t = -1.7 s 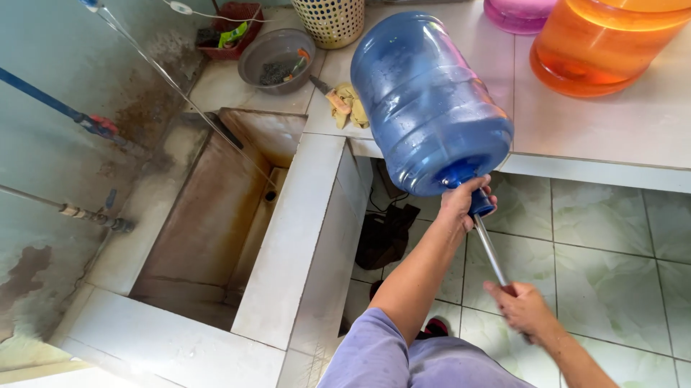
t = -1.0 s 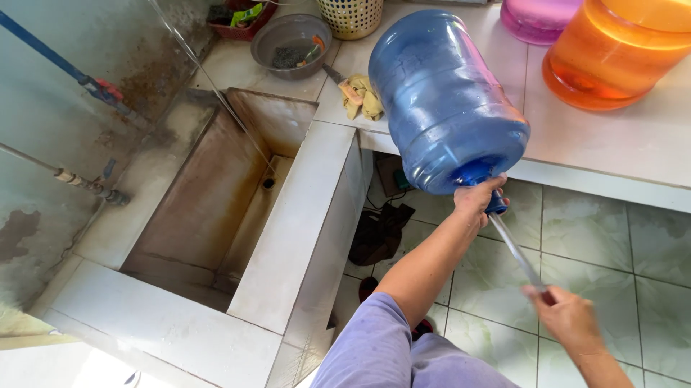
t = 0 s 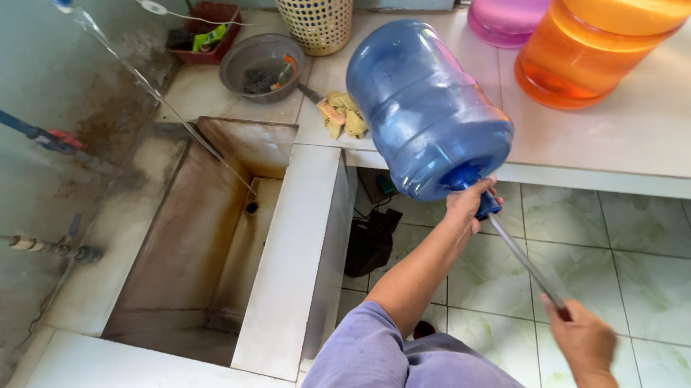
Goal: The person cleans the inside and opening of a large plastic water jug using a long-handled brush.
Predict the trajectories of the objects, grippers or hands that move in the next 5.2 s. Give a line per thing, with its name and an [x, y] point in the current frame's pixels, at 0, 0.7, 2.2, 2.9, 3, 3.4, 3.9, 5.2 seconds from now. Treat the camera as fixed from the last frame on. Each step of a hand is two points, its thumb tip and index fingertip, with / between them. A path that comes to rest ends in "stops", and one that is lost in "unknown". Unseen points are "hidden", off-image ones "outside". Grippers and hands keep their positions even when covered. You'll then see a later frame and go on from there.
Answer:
large blue plastic water jug: [429, 112] [448, 104] [446, 106] [439, 107] [450, 103] [449, 107] [447, 111] [433, 116]
long metal-handled brush: [525, 260] [495, 268] [515, 259] [514, 255] [498, 260] [502, 265] [533, 262] [516, 267]
right hand: [545, 302]/[561, 322] [494, 308]/[502, 329] [516, 300]/[527, 319] [517, 297]/[531, 314] [503, 302]/[511, 316] [501, 307]/[509, 327] [548, 299]/[565, 316] [524, 298]/[536, 319]

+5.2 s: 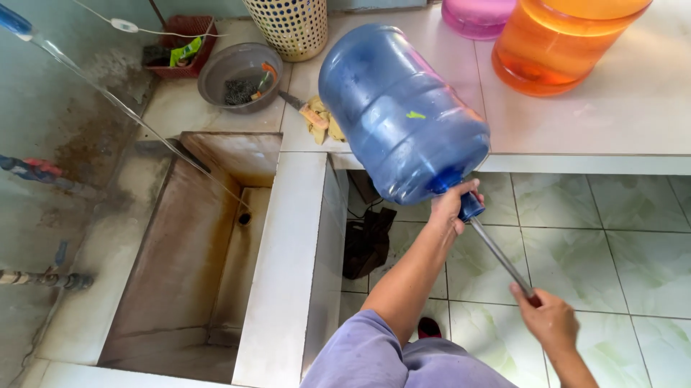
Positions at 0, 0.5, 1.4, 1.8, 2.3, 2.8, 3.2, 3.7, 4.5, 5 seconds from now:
large blue plastic water jug: [404, 115] [412, 101] [416, 102] [425, 104] [408, 102] [408, 105] [404, 103] [407, 105] [415, 99] [410, 98]
long metal-handled brush: [501, 257] [482, 268] [499, 256] [491, 257] [488, 266] [486, 267] [488, 265] [492, 265] [528, 261] [502, 266]
left hand: [477, 180]/[471, 182] [466, 185]/[468, 184] [468, 175]/[472, 179] [478, 172]/[475, 176] [474, 162]/[473, 166] [469, 163]/[469, 166] [468, 162]/[468, 165] [467, 159]/[468, 164] [465, 164]/[466, 167] [471, 164]/[467, 166]
right hand: [511, 287]/[525, 306] [484, 306]/[495, 328] [501, 293]/[511, 312] [495, 298]/[503, 321] [500, 319]/[510, 343] [494, 314]/[504, 338] [498, 314]/[506, 333] [506, 319]/[515, 341] [563, 313]/[571, 336] [512, 315]/[521, 343]

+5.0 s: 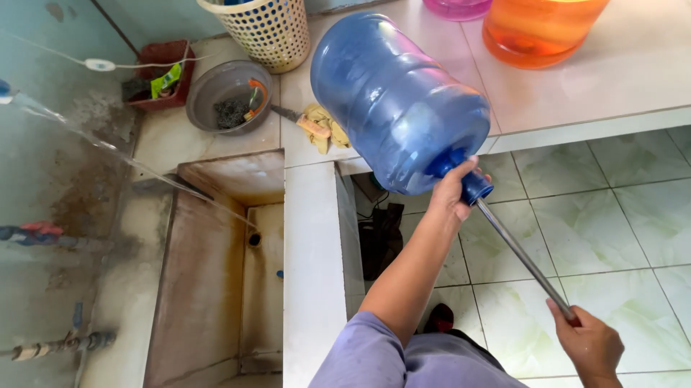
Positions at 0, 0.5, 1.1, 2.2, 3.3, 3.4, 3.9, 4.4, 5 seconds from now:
large blue plastic water jug: [401, 105] [405, 104] [410, 96] [407, 95] [409, 90] [408, 85] [414, 87] [415, 97] [410, 97]
long metal-handled brush: [524, 257] [532, 248] [536, 247] [517, 253] [510, 251] [531, 240] [504, 256] [507, 261] [510, 259]
left hand: [474, 159]/[470, 162] [472, 164]/[467, 168] [475, 163]/[473, 166] [474, 161]/[473, 166] [476, 157]/[474, 161] [478, 157]/[474, 160] [481, 157]/[474, 161] [477, 167]/[474, 170] [469, 173]/[470, 174]
right hand: [544, 306]/[560, 333] [560, 296]/[575, 316] [573, 295]/[586, 312] [537, 293]/[555, 317] [527, 298]/[541, 320] [565, 283]/[577, 304] [510, 301]/[524, 327] [519, 301]/[532, 328] [527, 295]/[539, 318]

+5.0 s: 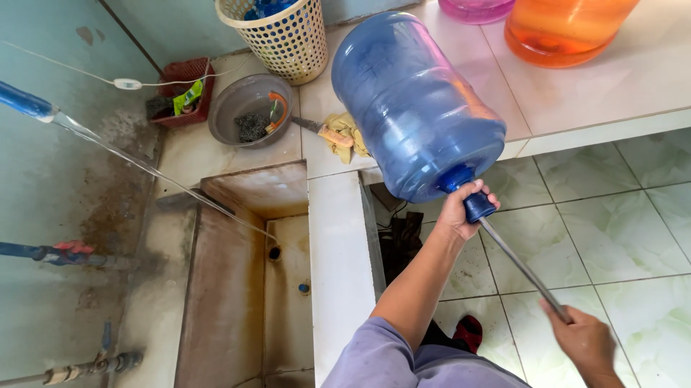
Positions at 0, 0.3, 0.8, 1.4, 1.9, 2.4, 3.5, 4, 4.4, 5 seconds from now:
long metal-handled brush: [524, 269] [497, 275] [541, 244] [503, 264] [502, 266] [518, 252] [514, 268] [545, 256] [540, 260] [524, 260]
left hand: [480, 184]/[481, 185] [477, 184]/[478, 186] [491, 179]/[490, 182] [490, 184]/[491, 185] [492, 184]/[489, 186] [493, 177]/[492, 181] [485, 165]/[486, 166] [484, 163]/[485, 168] [486, 165]/[486, 168] [482, 168]/[483, 171]
right hand: [544, 307]/[557, 330] [505, 319]/[525, 346] [563, 271]/[579, 291] [507, 295]/[521, 321] [502, 297]/[515, 323] [525, 282]/[540, 306] [529, 329]/[543, 353] [582, 303]/[595, 330] [570, 308]/[580, 325] [539, 311]/[556, 337]

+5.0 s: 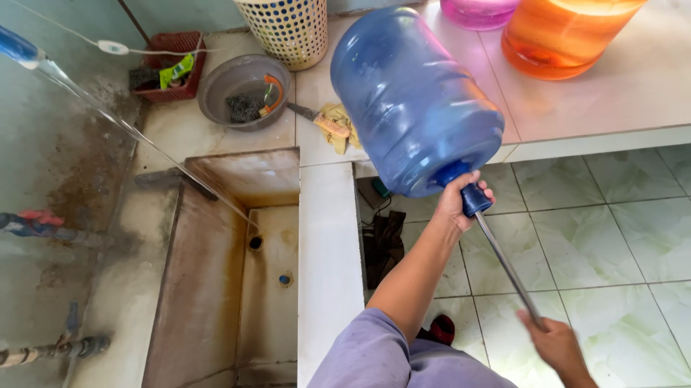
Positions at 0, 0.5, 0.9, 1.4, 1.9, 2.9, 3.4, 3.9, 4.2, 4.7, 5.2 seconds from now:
large blue plastic water jug: [417, 103] [415, 110] [405, 111] [412, 98] [403, 109] [407, 98] [407, 114] [416, 122] stops
long metal-handled brush: [507, 267] [517, 270] [510, 269] [497, 266] [524, 256] [493, 267] [488, 276] [516, 277] [517, 271] [506, 279] [495, 278]
left hand: [476, 175]/[476, 178] [483, 173]/[480, 175] [476, 169]/[475, 171] [476, 167]/[476, 169] [474, 167]/[474, 171] [467, 173]/[469, 177] [470, 181]/[472, 185] [482, 193]/[475, 194] stops
right hand: [519, 317]/[534, 342] [525, 315]/[538, 344] [539, 320]/[546, 339] [505, 318]/[515, 344] [551, 295]/[562, 315] [502, 310]/[515, 335] [498, 323]/[508, 349] [532, 311]/[543, 333] [536, 306]/[548, 329] [515, 310]/[526, 332] [501, 312]/[513, 337]

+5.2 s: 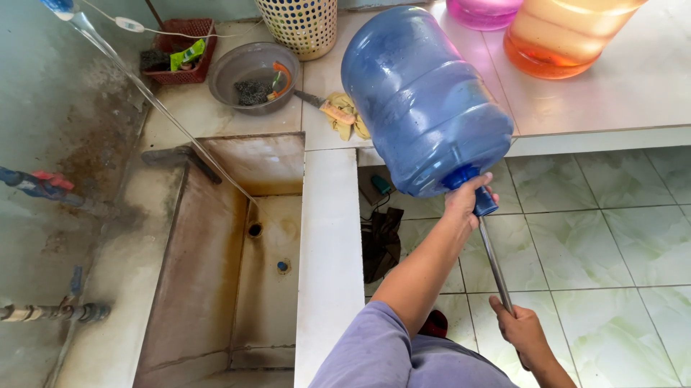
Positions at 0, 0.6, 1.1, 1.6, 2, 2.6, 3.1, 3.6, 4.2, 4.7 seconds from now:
large blue plastic water jug: [426, 102] [422, 100] [422, 88] [431, 92] [426, 96] [426, 99] [430, 102] [430, 98] [427, 103] [427, 111]
long metal-handled brush: [494, 265] [494, 260] [507, 270] [498, 265] [541, 254] [552, 255] [527, 256] [504, 256] [521, 261] [528, 248]
left hand: [491, 175]/[483, 178] [483, 175]/[482, 178] [483, 170]/[487, 172] [485, 170]/[486, 173] [489, 171]/[489, 174] [488, 173]/[488, 175] [491, 185]/[490, 187] [491, 180]/[491, 183] [505, 177]/[496, 180] [505, 180]/[497, 184]
right hand: [499, 297]/[508, 322] [499, 297]/[508, 319] [514, 312]/[520, 336] [505, 312]/[512, 339] [569, 288]/[581, 314] [588, 284]/[600, 311] [543, 285]/[557, 304] [506, 289]/[519, 315] [529, 296]/[541, 319] [536, 264]/[554, 293]

